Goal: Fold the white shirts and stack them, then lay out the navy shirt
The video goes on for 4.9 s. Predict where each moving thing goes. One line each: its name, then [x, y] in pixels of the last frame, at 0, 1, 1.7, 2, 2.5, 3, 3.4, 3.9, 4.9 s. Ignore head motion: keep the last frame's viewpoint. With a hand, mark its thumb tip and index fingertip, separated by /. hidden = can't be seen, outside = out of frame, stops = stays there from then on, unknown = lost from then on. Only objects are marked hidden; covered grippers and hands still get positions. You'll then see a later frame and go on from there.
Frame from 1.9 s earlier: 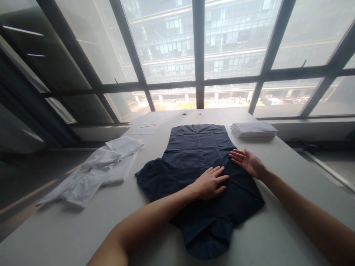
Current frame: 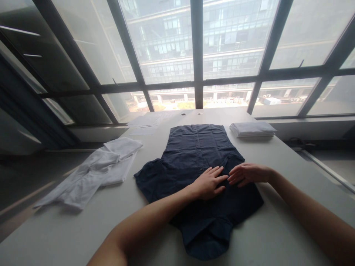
right hand: [241, 169]/[231, 174] [237, 156]/[230, 155] stops

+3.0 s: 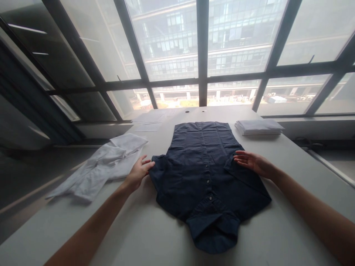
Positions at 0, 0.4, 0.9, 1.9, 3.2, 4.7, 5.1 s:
left hand: [154, 162]/[148, 155] [173, 159]/[168, 147] [172, 169]/[174, 161] [186, 177]/[186, 164] [186, 173]/[187, 161] [187, 174]/[193, 164] [188, 179]/[193, 166]
right hand: [243, 154]/[238, 153] [243, 154]/[238, 153] [243, 154]/[237, 153] [242, 155]/[237, 154] [231, 159]/[232, 146] [230, 162]/[231, 152] [230, 162]/[230, 153]

